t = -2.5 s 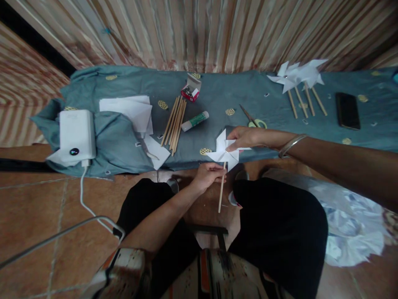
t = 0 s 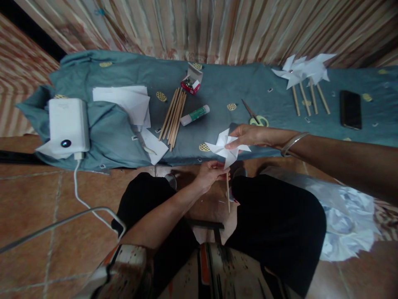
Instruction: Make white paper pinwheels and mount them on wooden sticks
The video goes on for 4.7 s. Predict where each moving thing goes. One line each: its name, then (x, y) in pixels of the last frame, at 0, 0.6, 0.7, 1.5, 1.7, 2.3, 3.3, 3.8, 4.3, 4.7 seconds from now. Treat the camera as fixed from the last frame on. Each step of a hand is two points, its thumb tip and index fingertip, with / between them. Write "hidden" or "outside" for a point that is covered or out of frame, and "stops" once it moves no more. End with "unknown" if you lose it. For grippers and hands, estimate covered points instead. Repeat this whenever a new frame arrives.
white paper pinwheel: (225, 148) (224, 147) (224, 147) (229, 146) (236, 137) (247, 107) (242, 99) (238, 101) (252, 114) (250, 114)
wooden stick: (228, 183) (228, 183) (225, 183) (225, 183) (234, 176) (247, 151) (249, 138) (239, 141) (240, 150) (239, 148)
metal thumbtack: hidden hidden hidden (230, 144) (238, 134) (248, 104) (242, 99) (238, 101) (250, 116) (249, 114)
left hand: (236, 169)/(227, 168) (235, 167)/(228, 169) (234, 168)/(226, 169) (234, 168)/(229, 167) (243, 160)/(236, 160) (256, 133)/(246, 135) (258, 126)/(247, 128) (249, 135)/(242, 134) (250, 146)/(242, 144) (250, 144)/(241, 143)
right hand: (224, 151)/(229, 150) (223, 151)/(231, 150) (222, 152)/(230, 150) (227, 141)/(231, 145) unknown

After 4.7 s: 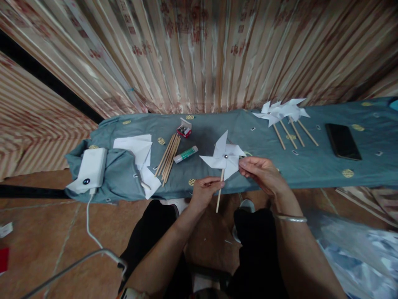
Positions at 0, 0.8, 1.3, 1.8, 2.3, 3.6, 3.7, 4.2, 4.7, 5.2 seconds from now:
white paper pinwheel: (225, 157) (224, 154) (228, 157) (225, 155) (220, 152) (219, 152) (219, 151) (230, 159) (229, 158) (226, 156)
metal thumbtack: (226, 156) (225, 154) (228, 157) (225, 154) (221, 152) (220, 152) (219, 151) (231, 159) (229, 158) (226, 155)
right hand: (238, 163)/(239, 167) (237, 167)/(238, 175) (247, 152)/(244, 151) (243, 157)/(241, 160) (234, 162)/(233, 166) (222, 172)/(221, 175) (225, 172)/(223, 178) (257, 152)/(254, 152) (246, 157)/(246, 159) (241, 161)/(241, 162)

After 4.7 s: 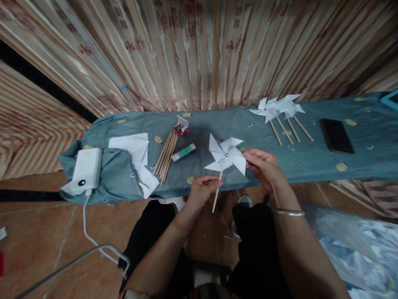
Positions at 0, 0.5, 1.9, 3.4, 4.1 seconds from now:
right hand: (244, 154)/(243, 155) (239, 157)/(238, 159) (242, 171)/(234, 175) (234, 159)/(234, 161) (225, 164)/(225, 168)

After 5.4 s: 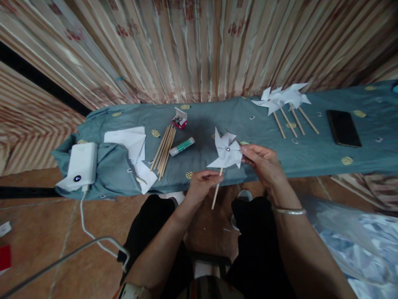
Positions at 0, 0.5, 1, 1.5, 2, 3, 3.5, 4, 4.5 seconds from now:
white paper pinwheel: (228, 150) (223, 147) (231, 153) (231, 150) (231, 140) (220, 143) (217, 146) (214, 146) (214, 146)
wooden stick: (219, 181) (219, 180) (219, 183) (212, 179) (209, 157) (207, 141) (200, 147) stops
metal thumbtack: (228, 149) (224, 146) hidden hidden hidden hidden (217, 146) stops
left hand: (227, 179)/(222, 175) (227, 176)/(223, 173) (227, 180)/(224, 178) (222, 174)/(219, 172) (214, 154)/(215, 158) (204, 143)/(210, 143) (217, 148)/(216, 150) stops
right hand: (240, 148)/(240, 149) (240, 149)/(237, 146) (233, 153)/(233, 151) (233, 151)/(231, 149) (234, 140)/(234, 139) (222, 144)/(222, 143) (217, 149)/(220, 149) (217, 148)/(225, 144) (218, 149)/(220, 140)

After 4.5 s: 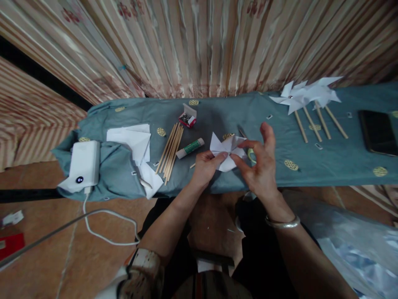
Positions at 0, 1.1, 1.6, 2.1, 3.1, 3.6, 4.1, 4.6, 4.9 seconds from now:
white paper pinwheel: (228, 151) (219, 147) (222, 148) (224, 149) (224, 150) (220, 146) (216, 146) stops
metal thumbtack: (230, 154) (239, 153) (230, 159) (229, 154) (230, 155) (229, 158) (229, 161) (229, 163) (231, 164)
left hand: (229, 153)/(227, 154) (217, 147)/(217, 148) (221, 148)/(222, 150) (227, 150)/(225, 151) (229, 154)/(226, 153) (219, 149)/(218, 148) (216, 148)/(213, 147) stops
right hand: (233, 156)/(236, 145) (242, 154)/(241, 153) (229, 162)/(228, 159) (230, 157)/(230, 157) (232, 157)/(232, 159) (249, 149)/(247, 149) (240, 158)/(236, 157) (231, 163)/(228, 165) (240, 163)/(235, 163)

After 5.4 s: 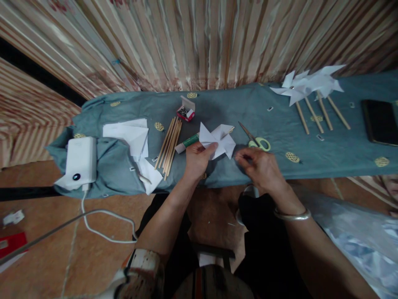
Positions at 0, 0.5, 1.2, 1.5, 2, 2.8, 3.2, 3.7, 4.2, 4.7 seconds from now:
white paper pinwheel: (218, 141) (226, 145) (227, 147) (227, 148) (227, 148) (229, 149) stops
left hand: (218, 143)/(217, 143) (229, 150)/(227, 150) (231, 152)/(228, 152) stops
right hand: (240, 157)/(236, 160) (232, 155)/(232, 154) (232, 156)/(232, 154) (233, 156)/(233, 154) (233, 156)/(233, 155) (231, 155)/(243, 134) (233, 155)/(243, 131) (232, 154)/(242, 131) (232, 154)/(242, 132) (231, 153)/(240, 135)

